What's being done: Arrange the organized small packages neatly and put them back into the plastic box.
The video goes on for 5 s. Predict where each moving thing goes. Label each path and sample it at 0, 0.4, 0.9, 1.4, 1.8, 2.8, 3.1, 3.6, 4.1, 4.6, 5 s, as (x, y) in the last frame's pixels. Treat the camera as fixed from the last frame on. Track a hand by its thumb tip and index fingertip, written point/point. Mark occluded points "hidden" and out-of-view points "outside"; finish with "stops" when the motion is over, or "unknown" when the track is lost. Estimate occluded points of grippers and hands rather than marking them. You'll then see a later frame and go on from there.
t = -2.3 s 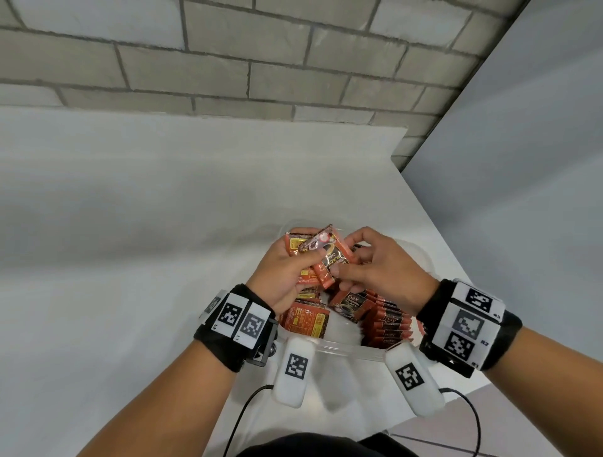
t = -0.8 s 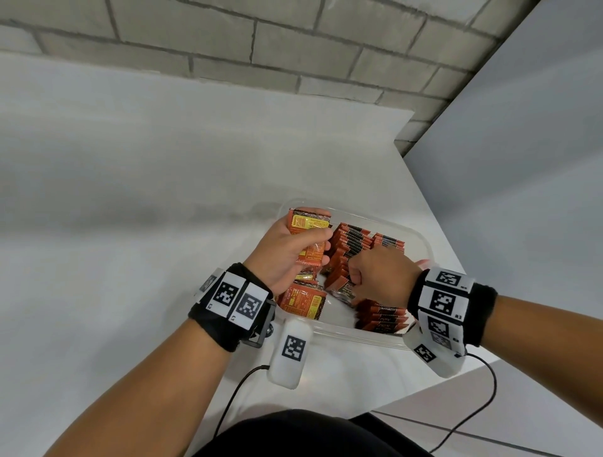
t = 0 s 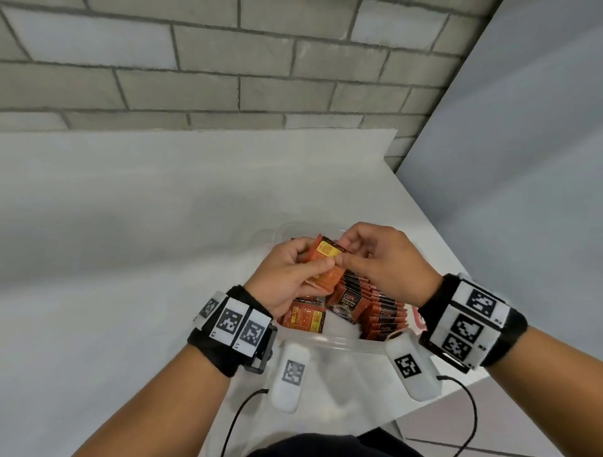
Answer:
orange coffee sachet: (326, 263) (348, 249) (354, 298) (346, 299) (345, 300) (351, 310) stops
bunch of orange coffee sachets: (303, 314) (303, 314) (303, 314) (303, 314) (303, 314) (303, 314) (303, 314) (291, 296) (290, 297) (296, 298) (297, 303)
left hand: (334, 258)/(333, 249) (347, 253)/(349, 236) (354, 233)/(335, 257) (343, 239)/(325, 267) (350, 244)/(335, 272) (344, 238)/(335, 259) (266, 230)/(265, 233) (270, 270)/(269, 246) stops
right hand: (332, 256)/(337, 248) (361, 268)/(363, 254) (368, 299)/(370, 293) (357, 310)/(363, 302) (358, 305)/(367, 301) (352, 299)/(368, 292) (326, 296)/(329, 282) (300, 310)/(285, 274) (304, 317)/(296, 304) (304, 307)/(301, 259) (306, 317)/(307, 290)

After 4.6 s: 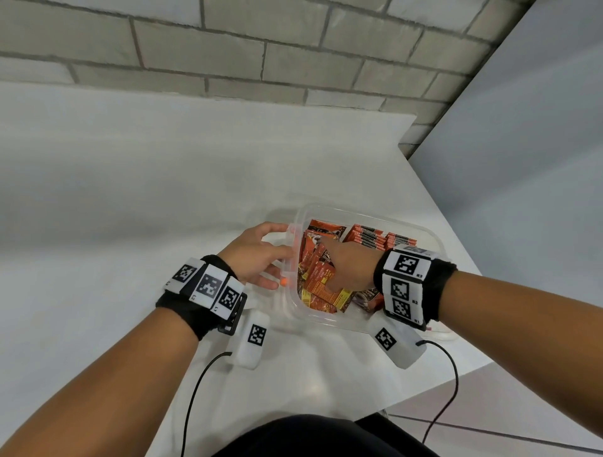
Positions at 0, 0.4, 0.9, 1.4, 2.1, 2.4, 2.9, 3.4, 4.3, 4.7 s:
bunch of orange coffee sachets: (320, 281) (322, 286) (315, 290) (324, 290) (418, 251) (407, 242) (403, 237) (398, 226) (397, 234) (404, 227)
left hand: (296, 252)/(292, 229) (296, 251)/(292, 229) (298, 249)/(291, 229) (297, 243)/(287, 224) (418, 251)/(428, 247) (407, 241)/(415, 233) (404, 244)/(407, 229) (396, 241)/(397, 231) (394, 236)/(400, 226) (380, 217)/(390, 218)
right hand: (326, 290)/(322, 242) (327, 300)/(327, 273) (322, 305)/(312, 260) (321, 300)/(320, 278) (402, 261)/(394, 238) (401, 250)/(414, 211) (439, 236)/(436, 230) (425, 232)/(418, 223) (421, 242)/(422, 233) (427, 237)/(433, 218)

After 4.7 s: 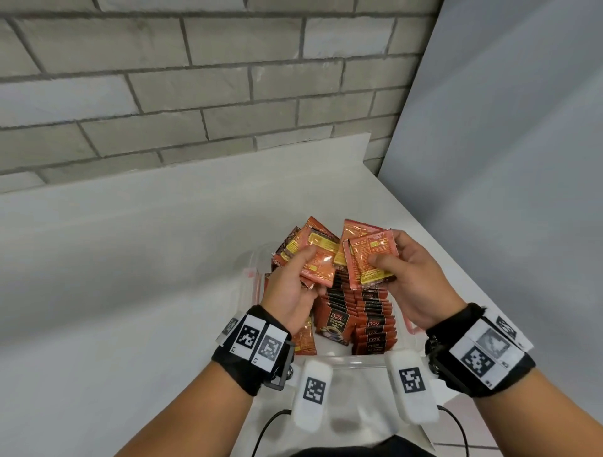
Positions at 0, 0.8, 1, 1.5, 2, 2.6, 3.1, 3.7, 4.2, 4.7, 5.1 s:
bunch of orange coffee sachets: (337, 254) (343, 257) (345, 256) (354, 252) (354, 247) (337, 268) (336, 268) (326, 276) (293, 277) (281, 263) (272, 257)
orange coffee sachet: hidden hidden hidden hidden hidden hidden hidden hidden (305, 259) (313, 265) (322, 263)
left hand: (317, 248)/(326, 247) (334, 266)/(334, 269) (315, 257)/(329, 250) (317, 235)/(339, 237) (328, 232)/(344, 236) (351, 270)/(359, 260) (349, 244)/(368, 247) (334, 270)/(346, 265) (299, 249)/(317, 252) (307, 261)/(313, 246) (293, 255)/(293, 242)
right hand: (368, 258)/(368, 239) (368, 255)/(358, 244) (372, 252)/(363, 240) (369, 251)/(361, 232) (361, 250)/(348, 233) (322, 324)/(327, 208) (318, 313)/(319, 211) (305, 313)/(311, 226) (324, 267)/(332, 261) (330, 263)/(324, 250) (337, 259)/(336, 254)

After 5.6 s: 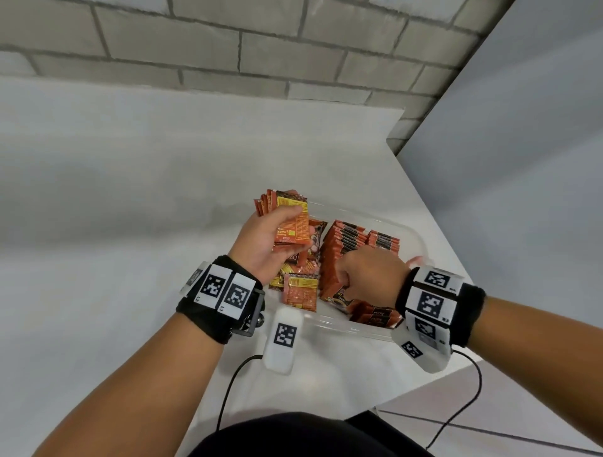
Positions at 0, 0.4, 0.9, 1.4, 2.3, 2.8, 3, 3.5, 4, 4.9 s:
bunch of orange coffee sachets: (285, 218) (285, 218) (286, 219) (309, 233) (309, 232) (291, 227) (287, 227) (288, 228) (292, 233) (304, 228)
orange coffee sachet: (335, 285) (331, 285) (331, 287) (344, 295) (344, 295) hidden hidden hidden hidden hidden
orange coffee sachet: (293, 221) (291, 221) (292, 222) (333, 247) (341, 246) (339, 292) (335, 293) (335, 295) (341, 298) (341, 298)
orange coffee sachet: hidden hidden hidden hidden hidden (294, 227) (291, 227) (292, 228) (297, 235) (334, 233)
left hand: (300, 207)/(306, 208) (298, 207)/(304, 210) (302, 209)/(306, 209) (338, 242)/(345, 215) (335, 252)/(339, 219) (311, 216)/(312, 219) (308, 216)/(310, 219) (309, 218)/(312, 218) (303, 223)/(316, 223) (337, 233)/(337, 200)
right hand: (348, 286)/(345, 284) (348, 279)/(349, 284) (342, 287)/(342, 278) (339, 230)/(339, 207) (348, 236)/(346, 211) (352, 299)/(352, 292) (348, 297)/(351, 294) (344, 295)/(360, 293) (347, 292)/(358, 282) (345, 248)/(352, 222)

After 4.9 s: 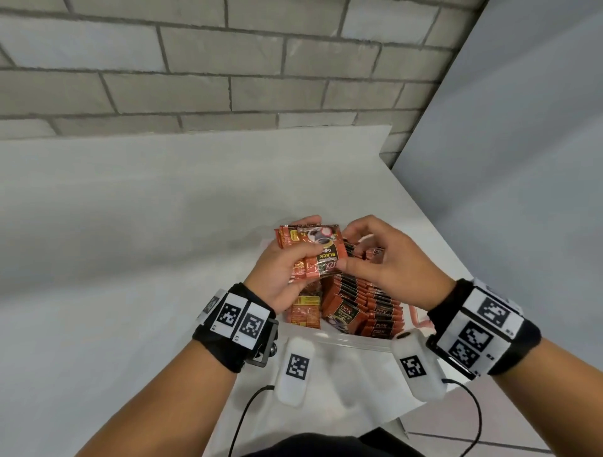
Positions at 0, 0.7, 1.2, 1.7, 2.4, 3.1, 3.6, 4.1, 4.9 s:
bunch of orange coffee sachets: (296, 248) (285, 248) (280, 251) (283, 252) (305, 259) (310, 258) (303, 258) (298, 253) (296, 253)
orange coffee sachet: (323, 250) (347, 261) (335, 307) (333, 311) (344, 316) (344, 316) (344, 316) hidden hidden
orange coffee sachet: hidden (288, 250) (283, 253) (285, 255) (325, 276) (344, 264) (352, 282) (339, 312) (335, 315)
left hand: (325, 249)/(325, 219) (299, 234)/(300, 223) (292, 237)/(296, 221) (292, 238)/(299, 221) (331, 266)/(336, 242) (337, 263)/(340, 229) (327, 248)/(325, 231) (318, 240)/(320, 231) (315, 239)/(317, 229)
right hand: (334, 263)/(339, 237) (359, 253)/(358, 249) (348, 296)/(348, 301) (348, 300)/(346, 302) (335, 263)/(331, 243) (354, 259)/(362, 237) (358, 282)/(362, 274) (351, 310)/(359, 311) (351, 311)/(360, 307)

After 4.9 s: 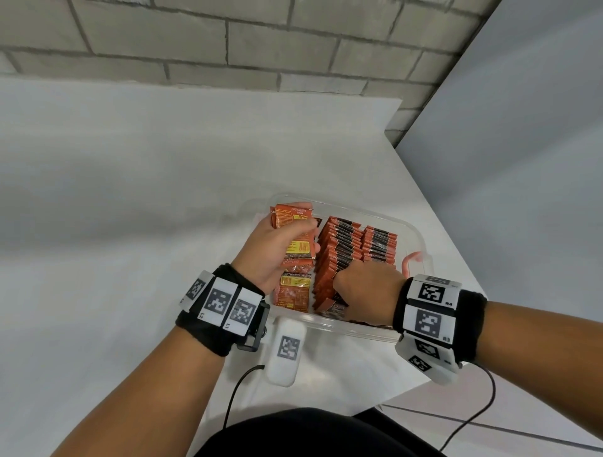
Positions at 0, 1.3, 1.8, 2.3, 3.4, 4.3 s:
bunch of orange coffee sachets: (293, 232) (320, 228) (314, 233) (287, 227) (296, 236) (324, 251)
orange coffee sachet: (331, 301) (344, 309) (344, 309) hidden hidden hidden
orange coffee sachet: (297, 235) (359, 243) (359, 244) (342, 300) (335, 303) (347, 310)
orange coffee sachet: hidden hidden hidden (292, 232) (299, 243) (341, 233)
left hand: (315, 219)/(319, 207) (350, 238)/(355, 207) (345, 244)/(351, 212) (305, 204)/(311, 193) (299, 217)/(317, 206) (338, 212)/(348, 219)
right hand: (346, 296)/(357, 294) (369, 254)/(374, 228) (359, 234)/(352, 206) (344, 299)/(339, 294) (337, 305)/(349, 293) (349, 252)/(356, 247)

